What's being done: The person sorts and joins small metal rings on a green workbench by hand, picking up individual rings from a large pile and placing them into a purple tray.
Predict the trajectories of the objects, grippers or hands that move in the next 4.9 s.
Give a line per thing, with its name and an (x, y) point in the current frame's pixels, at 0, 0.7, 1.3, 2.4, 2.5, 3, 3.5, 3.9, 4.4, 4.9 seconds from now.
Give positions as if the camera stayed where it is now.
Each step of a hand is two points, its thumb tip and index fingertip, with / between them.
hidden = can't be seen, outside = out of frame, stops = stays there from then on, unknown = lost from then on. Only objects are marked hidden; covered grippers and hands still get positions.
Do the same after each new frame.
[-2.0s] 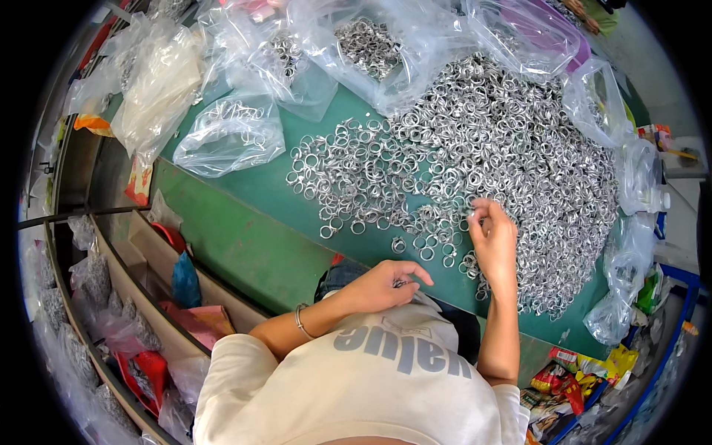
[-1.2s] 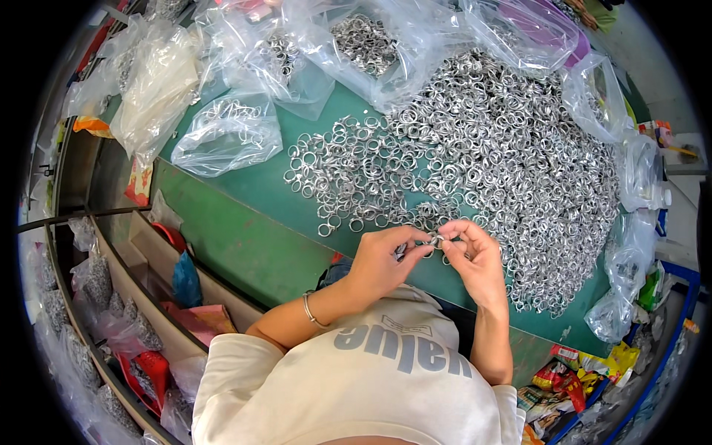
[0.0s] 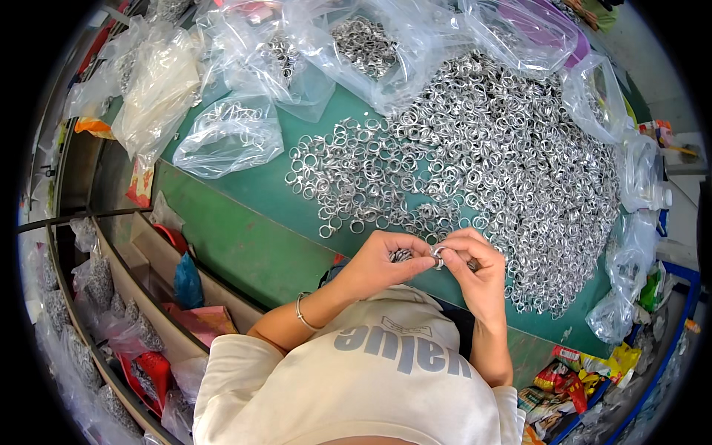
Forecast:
handful of silver rings: (402, 256) (401, 257) (394, 259) (388, 258) stops
silver metal ring: (438, 256) (430, 253) (427, 252) stops
left hand: (430, 261)/(432, 261) (429, 260)/(433, 245) (420, 254)/(425, 247) (416, 263)/(425, 251) (416, 263)/(425, 250) (416, 269)/(428, 244) (415, 267)/(431, 245) (414, 267)/(429, 250) (413, 264)/(427, 248) (416, 254)/(430, 249)
right hand: (440, 254)/(438, 245) (443, 253)/(438, 250) (429, 257)/(433, 257) (430, 261)/(435, 254) (430, 260)/(434, 254) (424, 266)/(429, 262) (429, 261)/(432, 258) (424, 263)/(430, 259) stops

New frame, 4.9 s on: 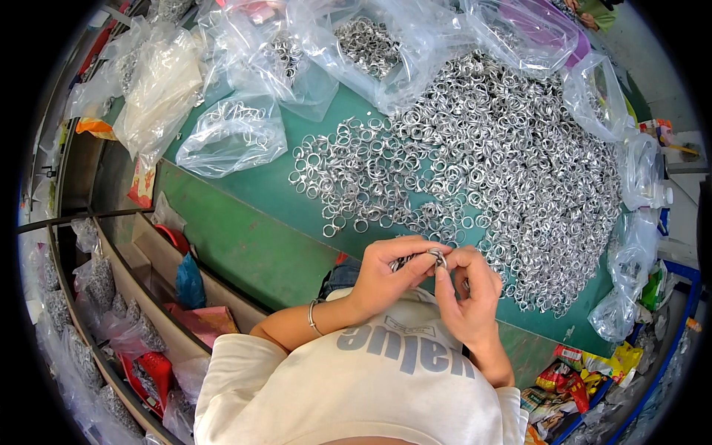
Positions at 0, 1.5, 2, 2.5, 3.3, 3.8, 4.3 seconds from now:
handful of silver rings: (400, 264) (399, 263) (397, 269) (404, 279) (412, 291) (424, 302) (415, 301)
silver metal ring: (438, 258) (437, 258) (434, 261) (436, 285) hidden hidden hidden
left hand: (431, 256)/(445, 251) (427, 257)/(440, 255) (427, 262)/(437, 257) (427, 253)/(438, 253) (426, 263)/(439, 270) (443, 282)/(448, 276) (436, 285)/(439, 271)
right hand: (437, 266)/(446, 265) (442, 262)/(440, 260) (442, 265)/(444, 270) (435, 280)/(437, 282) (462, 276)/(460, 261) (485, 292)/(498, 276) (448, 225)/(451, 211)

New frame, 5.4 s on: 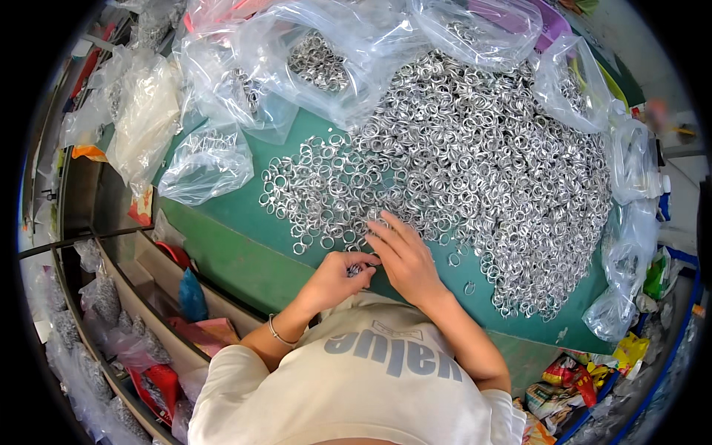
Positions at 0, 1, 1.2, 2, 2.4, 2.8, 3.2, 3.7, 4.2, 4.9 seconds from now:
left hand: (374, 270)/(381, 264) (382, 222)/(387, 210) (383, 239)/(390, 229) (355, 249)/(369, 230) (359, 257)/(374, 241) (363, 250)/(375, 234) (359, 250)/(366, 234) (360, 252)/(371, 234) (363, 250)/(373, 233) (370, 252)/(379, 237)
right hand: (381, 257)/(371, 238) (446, 230)/(452, 208) (404, 253)/(406, 221) (434, 241)/(443, 231) (406, 242)/(411, 209) (406, 206)/(419, 172) (399, 272)/(397, 242) (389, 239)/(392, 205) (381, 239)/(384, 197) (397, 187)/(398, 174)

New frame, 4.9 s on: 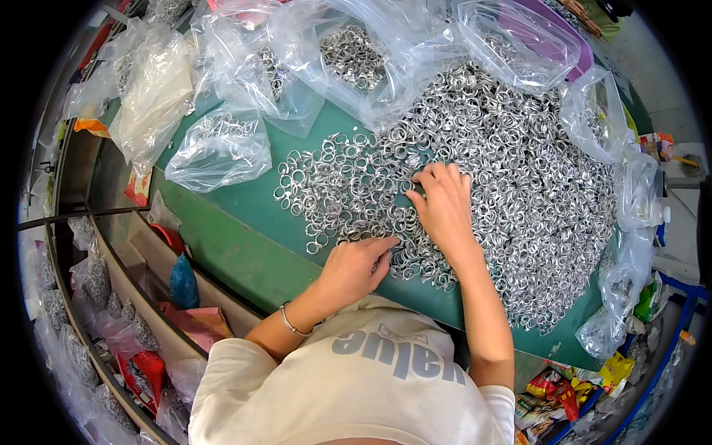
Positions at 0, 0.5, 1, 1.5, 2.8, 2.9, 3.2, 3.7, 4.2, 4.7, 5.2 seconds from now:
handful of silver rings: hidden hidden hidden hidden hidden hidden hidden (366, 175) (400, 264) (440, 253) (501, 286)
left hand: (385, 256)/(395, 243) (387, 259)/(399, 245) (377, 253)/(385, 238) (375, 249)/(383, 238) (379, 245)/(386, 235) (371, 241)/(379, 231) (365, 170)/(367, 158) (390, 179)/(387, 182) (400, 227)/(417, 232) (447, 256)/(464, 224) (447, 246)/(463, 239)
right hand: (417, 193)/(420, 181) (421, 216)/(429, 209) (402, 245)/(396, 210) (398, 249)/(395, 223) (408, 230)/(406, 208) (416, 225)/(414, 206) (401, 161)/(407, 155) (465, 213)/(458, 195) (395, 267)/(392, 247) (460, 232)/(450, 202) (517, 266)/(510, 264)

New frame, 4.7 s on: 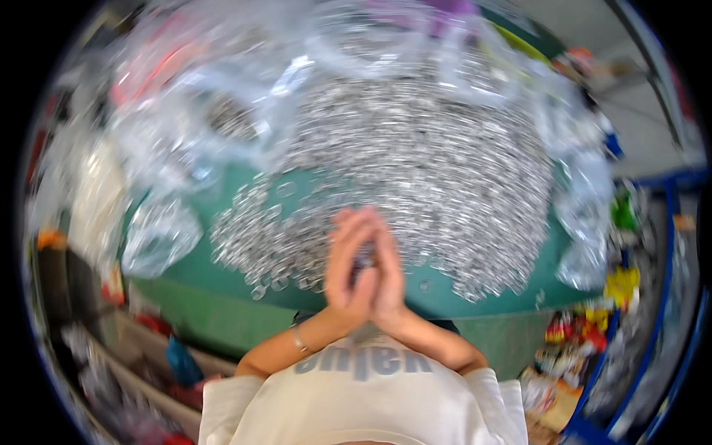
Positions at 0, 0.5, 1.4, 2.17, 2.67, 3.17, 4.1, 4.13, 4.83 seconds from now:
handful of silver rings: (363, 261) (445, 268) (567, 235) hidden hidden hidden hidden hidden hidden
left hand: (366, 262)/(370, 228) (365, 253)/(376, 242) (364, 274)/(382, 270) (368, 279)/(379, 251) (334, 236)/(337, 210) (297, 207)/(294, 183) (357, 270)/(365, 243) (353, 270)/(360, 243) (359, 267)/(370, 240)
right hand: (377, 236)/(362, 211) (455, 244)/(446, 244) (578, 233)/(576, 223) (394, 291)/(397, 248) (378, 235)/(383, 218) (402, 237)/(422, 206) (373, 261)/(378, 227) (373, 269)/(376, 236) (385, 230)/(385, 214)

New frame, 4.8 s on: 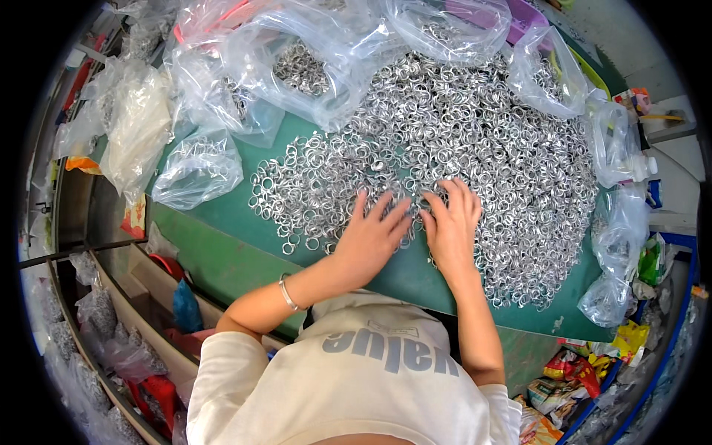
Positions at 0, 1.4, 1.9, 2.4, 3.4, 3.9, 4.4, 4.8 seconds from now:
silver metal ring: hidden hidden hidden (372, 224) (380, 247) (373, 265) (357, 246) (359, 246)
left hand: (393, 244)/(410, 219) (345, 262)/(343, 232) (392, 278)/(420, 260) (345, 229)/(343, 214) (370, 258)/(368, 239) (373, 275)/(370, 254) (354, 260)/(358, 239) (343, 250)/(345, 226)
right hand: (427, 212)/(431, 196) (363, 254)/(352, 222) (438, 217)/(440, 204) (376, 232)/(379, 225) (395, 249)/(386, 239) (406, 254)/(409, 248) (385, 260)/(391, 242) (387, 257)/(388, 244)

